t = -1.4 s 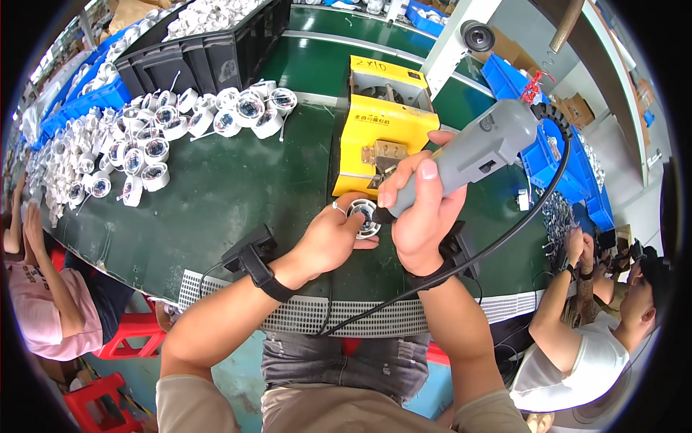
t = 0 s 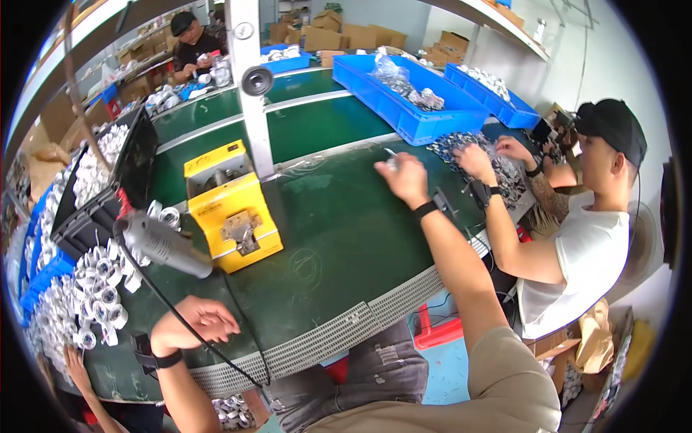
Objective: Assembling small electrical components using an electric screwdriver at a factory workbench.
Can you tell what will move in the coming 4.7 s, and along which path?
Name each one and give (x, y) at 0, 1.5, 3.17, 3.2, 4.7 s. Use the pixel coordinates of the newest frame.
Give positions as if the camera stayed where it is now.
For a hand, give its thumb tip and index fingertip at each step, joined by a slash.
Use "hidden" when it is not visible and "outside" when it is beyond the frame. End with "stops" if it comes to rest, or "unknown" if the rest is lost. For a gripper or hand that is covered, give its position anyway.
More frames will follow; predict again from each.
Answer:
white round housing with wired board: (393, 163) (251, 287) (251, 284) (249, 281) (260, 289)
left hand: (227, 326)/(232, 323) (256, 321)/(239, 278) (241, 278)/(256, 261) (239, 277)/(252, 259) (266, 292)/(262, 265)
right hand: (376, 169)/(394, 163) (262, 280)/(255, 275) (264, 278)/(265, 272) (264, 275)/(264, 265) (265, 279)/(265, 271)

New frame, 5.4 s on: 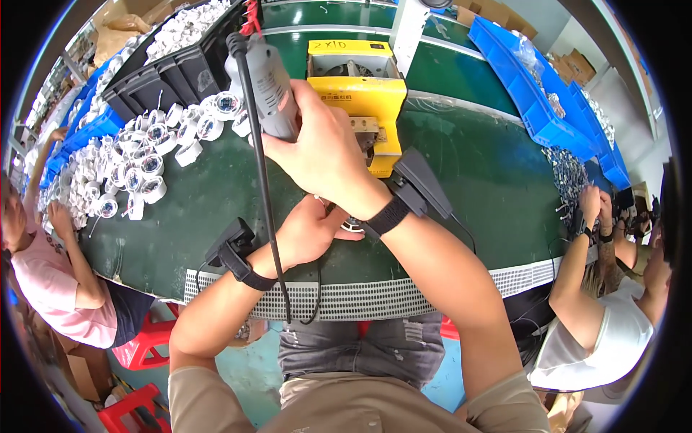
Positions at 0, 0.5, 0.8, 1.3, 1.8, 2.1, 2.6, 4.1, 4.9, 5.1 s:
gray electric screwdriver: (270, 97) (445, 67) (424, 64) (426, 73) (405, 128) (400, 133) (401, 140) (276, 92) stops
white round housing with wired board: (349, 221) (358, 216) (357, 215) (352, 205) (351, 204) (352, 205) (351, 202) (213, 150) stops
white round housing with wired board: hidden hidden hidden (488, 135) (488, 135) (488, 135) (488, 135) (345, 235) (337, 208) (335, 205)
left hand: (351, 204)/(364, 195) (355, 211)/(367, 195) (355, 211)/(368, 193) (348, 200)/(356, 186) (348, 196)/(357, 187) (348, 196)/(358, 189) (349, 192)/(357, 190) (327, 192)/(369, 210) (316, 175)/(343, 179) (311, 170)/(342, 175)
right hand: (258, 137)/(285, 93) (418, 58)/(423, 39) (400, 60)/(406, 42) (401, 75)/(404, 63) (383, 140)/(385, 107) (374, 149)/(380, 115) (368, 167)/(373, 129) (352, 263)/(362, 199) (363, 208)/(364, 197) (366, 198)/(366, 190)

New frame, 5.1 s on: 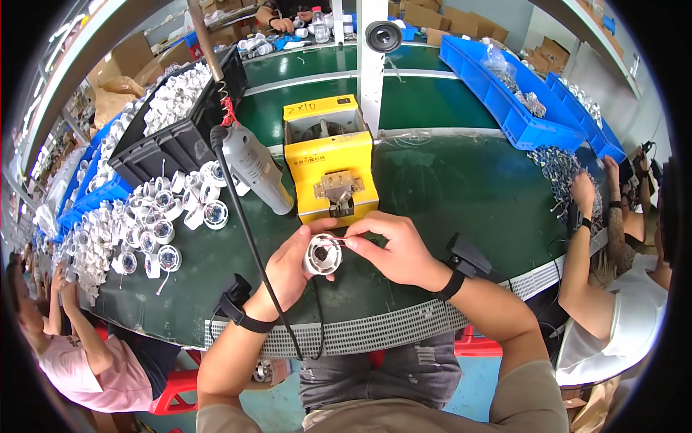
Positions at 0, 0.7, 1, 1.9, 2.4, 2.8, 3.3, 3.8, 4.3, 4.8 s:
white round housing with wired board: (322, 254) (349, 244) (351, 246) (357, 249) (359, 253) (363, 253) (344, 236) (327, 247) (322, 250) (323, 256)
left hand: (302, 225)/(333, 224) (317, 225)/(336, 218) (298, 227)/(315, 214) (298, 231)/(315, 213) (295, 235)/(310, 214) (292, 237)/(312, 220) (297, 227)/(317, 212) (303, 232)/(327, 219) unknown
right hand: (354, 242)/(354, 235) (350, 250)/(355, 241) (332, 241)/(337, 238) (337, 252)/(337, 246) (335, 252)/(337, 239) (337, 260)/(343, 244) (356, 241)/(351, 227) (356, 250)/(345, 242) (347, 248)/(340, 237) (341, 256)/(340, 244)

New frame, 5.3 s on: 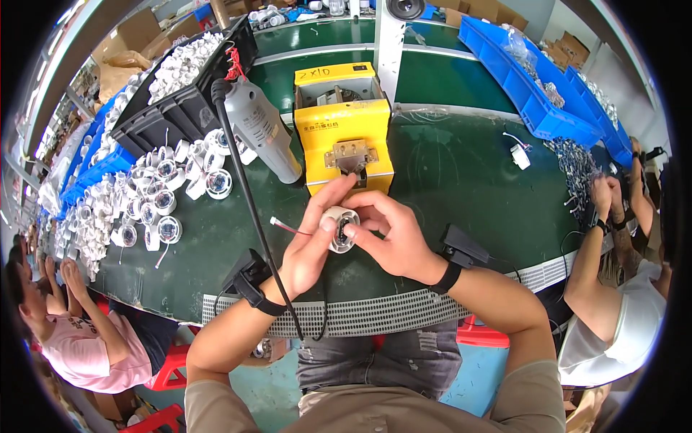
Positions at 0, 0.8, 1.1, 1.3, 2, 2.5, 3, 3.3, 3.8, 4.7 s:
gray electric screwdriver: (261, 128) (265, 129) (406, 80) (406, 80) (389, 84) (389, 84) (371, 138) (367, 138) (374, 139) (417, 65)
left hand: (337, 219)/(346, 182) (344, 222)/(360, 215) (346, 217)/(358, 204) stops
right hand: (352, 230)/(350, 203) (261, 173)/(281, 112) (376, 95)/(397, 51) (390, 82)/(391, 59) (371, 90)/(371, 76) (373, 94)/(371, 79) (353, 157)/(351, 128) (350, 157)/(348, 132) (362, 152)/(356, 129) (425, 69)/(392, 57)

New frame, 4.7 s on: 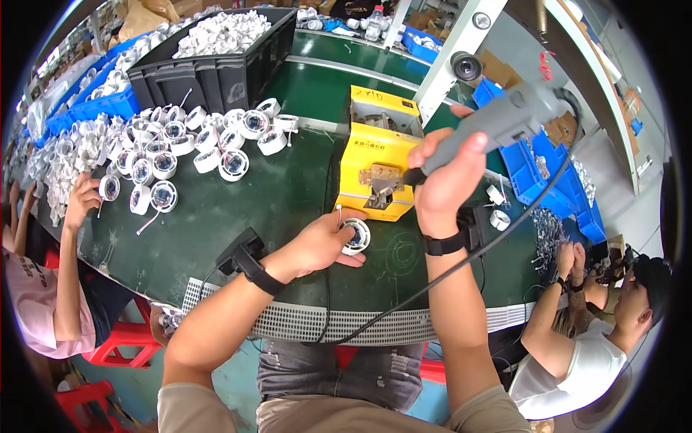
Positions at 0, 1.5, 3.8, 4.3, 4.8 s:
gray electric screwdriver: (487, 130) (429, 169) (341, 131) stops
white round housing with wired board: (354, 236) (355, 235) hidden (261, 164) (261, 164)
white round housing with wired board: (500, 220) (500, 220) (361, 241) (348, 238) (353, 242)
left hand: (356, 230)/(366, 222) (357, 229)/(367, 227) (357, 257)/(380, 216) (343, 258)/(359, 226) (349, 224)/(371, 220)
right hand: (491, 135)/(455, 110) (418, 177)/(392, 158) (383, 234)/(389, 217) (385, 238)/(373, 245) (384, 246)/(379, 253)

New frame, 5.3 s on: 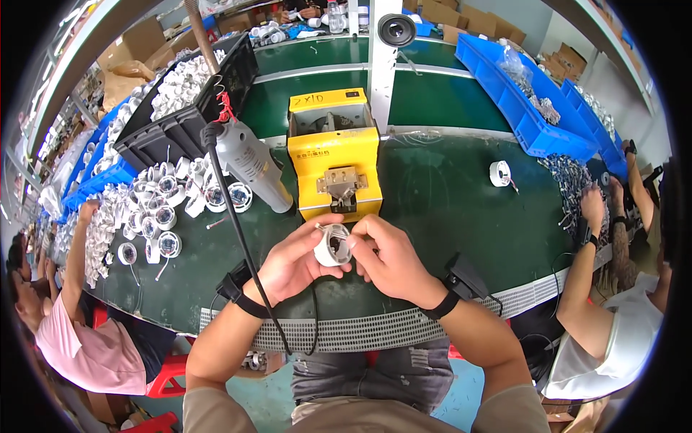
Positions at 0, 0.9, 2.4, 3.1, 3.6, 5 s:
gray electric screwdriver: (252, 162) (252, 162) (410, 119) (403, 126) (402, 159) (333, 167)
left hand: (316, 230)/(342, 217) (328, 244)/(340, 207) (344, 237)/(353, 227) (343, 236)/(352, 227) (344, 236)/(353, 226) (224, 209)/(198, 177)
right hand: (350, 248)/(353, 246) (352, 248)/(352, 236) (361, 129)/(384, 102) (345, 149)/(362, 119) (340, 187)/(353, 154) (478, 150)/(507, 141)

